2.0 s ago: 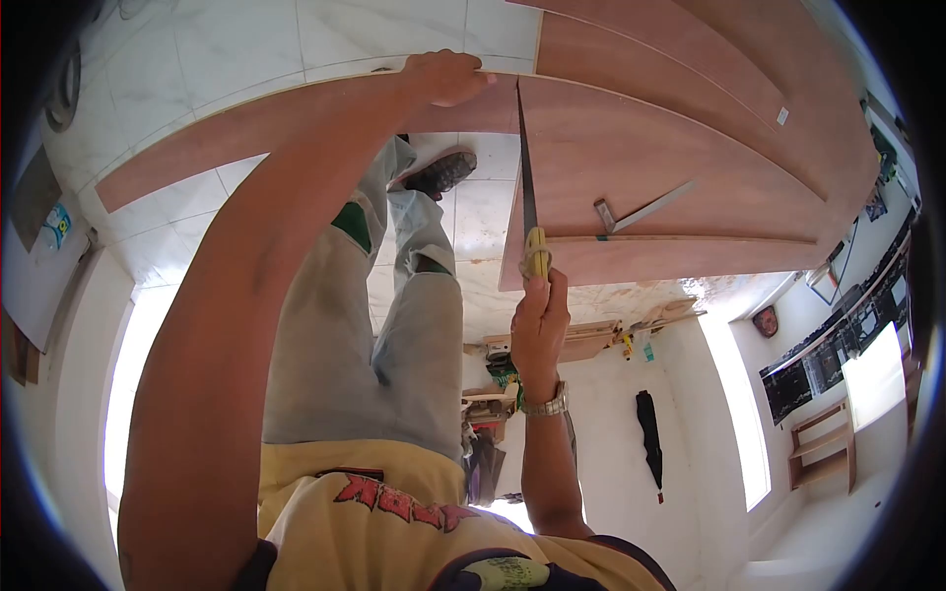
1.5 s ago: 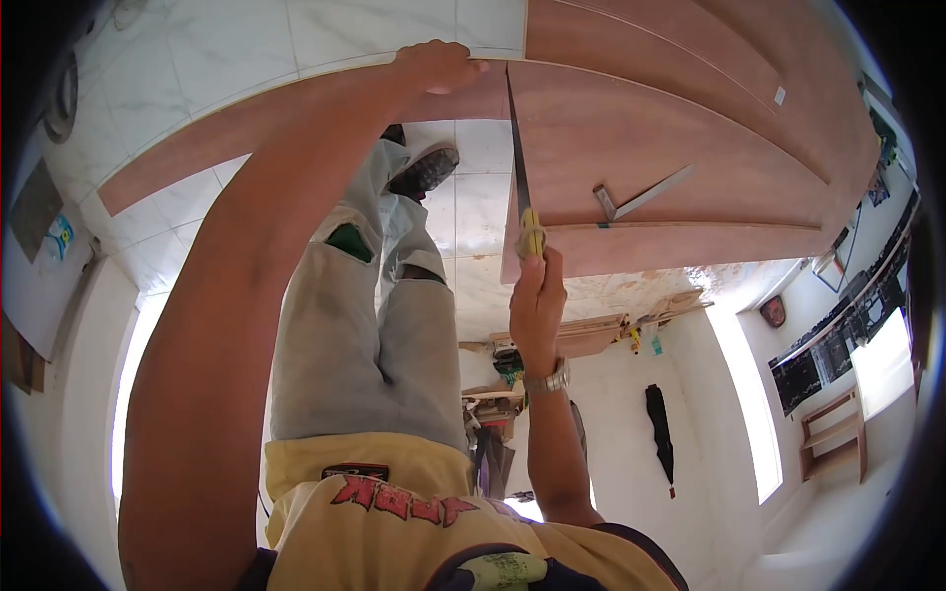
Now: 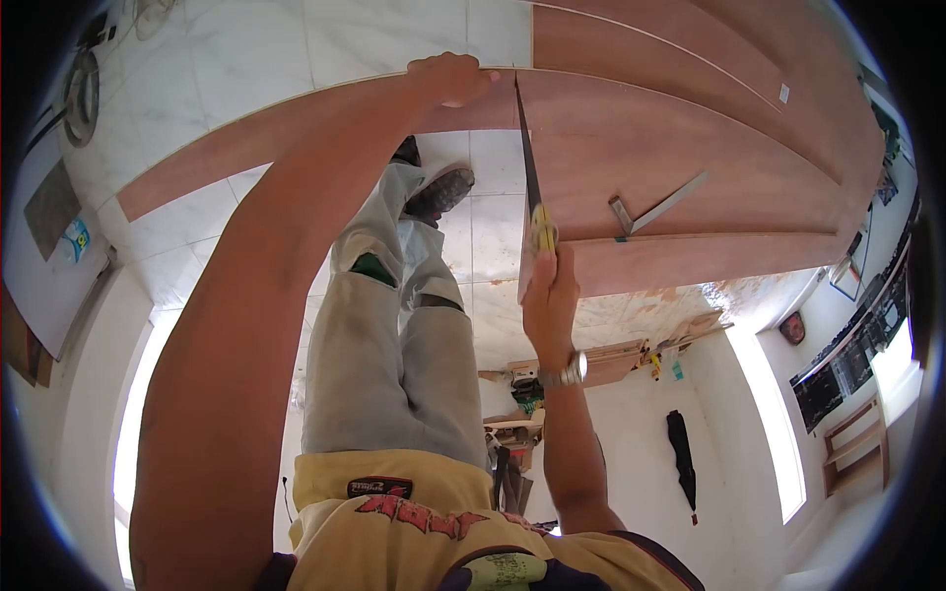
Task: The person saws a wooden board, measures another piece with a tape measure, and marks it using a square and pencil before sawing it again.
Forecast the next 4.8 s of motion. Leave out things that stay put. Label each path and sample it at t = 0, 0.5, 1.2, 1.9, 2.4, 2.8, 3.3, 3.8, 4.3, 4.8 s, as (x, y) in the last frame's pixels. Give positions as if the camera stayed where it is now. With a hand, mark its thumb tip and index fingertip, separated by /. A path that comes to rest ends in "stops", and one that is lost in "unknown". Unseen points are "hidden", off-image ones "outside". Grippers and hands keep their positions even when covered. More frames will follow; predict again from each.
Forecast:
hand saw with yellow handle: (537, 204) (537, 209) (522, 83) (519, 64) (520, 68) (519, 65) (520, 70) (534, 202) (530, 163) (520, 80)
left hand: (495, 73)/(468, 75) (494, 68)/(467, 70) (493, 68)/(467, 67) (494, 79)/(465, 76) (495, 80)/(467, 80) (495, 77)/(466, 76) (494, 77)/(466, 69) (493, 90)/(467, 80) (494, 90)/(466, 79) (407, 132)/(407, 69)
right hand: (541, 254)/(539, 248) (544, 255)/(543, 249) (522, 118)/(527, 124) (520, 98)/(526, 107) (520, 94)/(523, 107) (521, 100)/(526, 113) (521, 93)/(526, 109) (543, 236)/(538, 242) (530, 202)/(534, 209) (525, 108)/(523, 125)

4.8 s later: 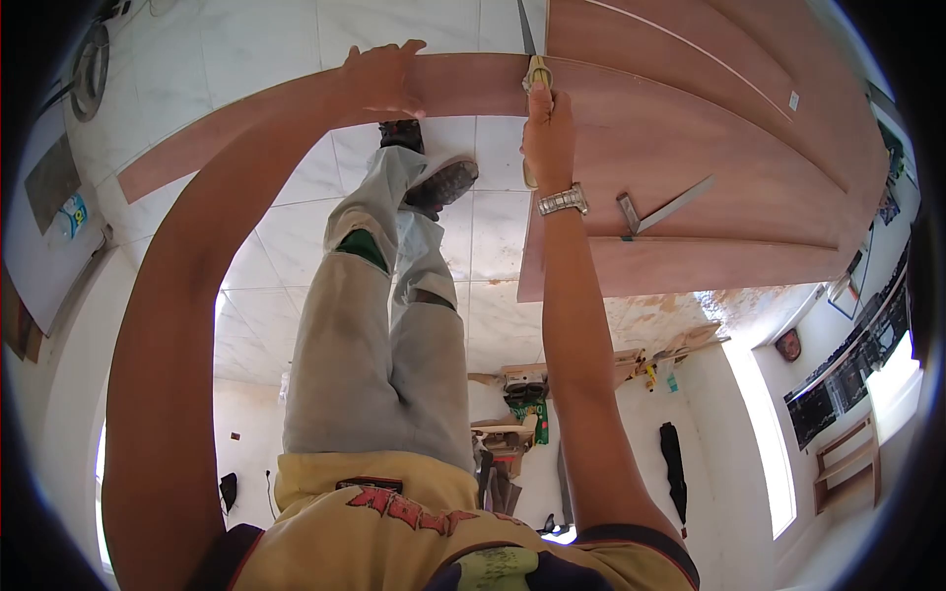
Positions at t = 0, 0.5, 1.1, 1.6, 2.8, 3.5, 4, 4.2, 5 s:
hand saw with yellow handle: (535, 62) (534, 59) (536, 38) (534, 23) (540, 84) (548, 207) (546, 175) (536, 56) (541, 116)
left hand: (414, 110)/(418, 47) (431, 80)/(407, 60) (430, 77)/(406, 54) (383, 57)/(355, 49) (391, 71)/(356, 56) stops
right hand: (539, 90)/(535, 108) (538, 85)/(538, 97) (538, 64)/(534, 76) (537, 43)/(534, 55) (540, 112)/(544, 126) (553, 251)/(550, 254) (544, 216)/(549, 225) (535, 81)/(540, 98) (543, 153)/(548, 166)

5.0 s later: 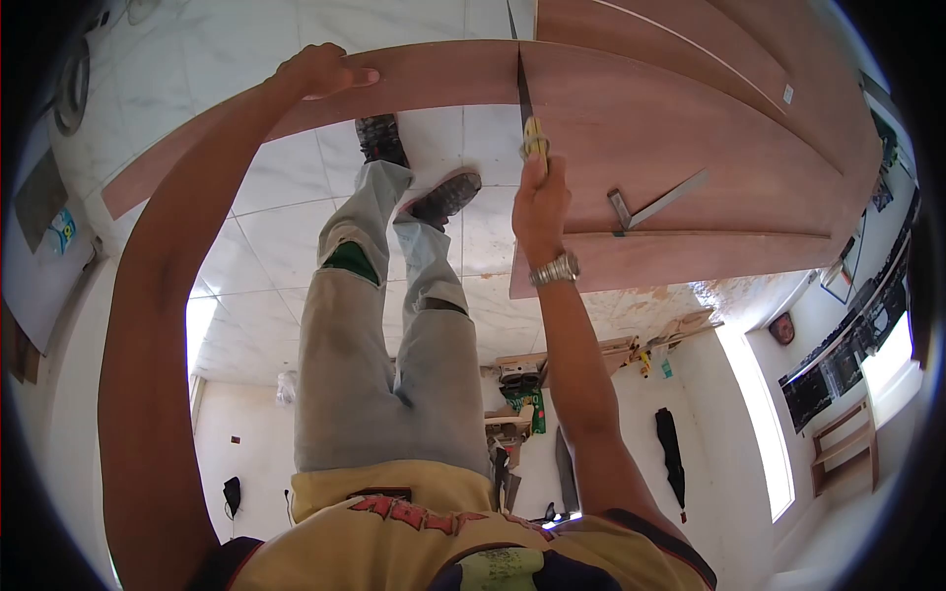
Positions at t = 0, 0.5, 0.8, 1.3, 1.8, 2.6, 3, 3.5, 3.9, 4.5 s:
hand saw with yellow handle: (529, 118) (528, 109) (527, 76) (526, 66) (526, 65) (533, 71) (532, 113) (530, 86) (537, 170) (548, 228)
left hand: (374, 79)/(338, 61) (376, 79)/(337, 68) (385, 69)/(348, 53) (386, 67)/(352, 53) (386, 68)/(356, 61) (429, 70)/(393, 56) (428, 68)/(391, 52) (433, 72)/(394, 55) (429, 73)/(390, 56) (439, 73)/(404, 52)
right hand: (532, 156)/(536, 169) (529, 144)/(535, 157) (526, 107)/(529, 120) (521, 101)/(528, 118) (518, 93)/(528, 107) (527, 101)/(536, 86) (533, 152)/(538, 152) (530, 117)/(536, 126) (543, 209)/(542, 223) (557, 259)/(548, 271)

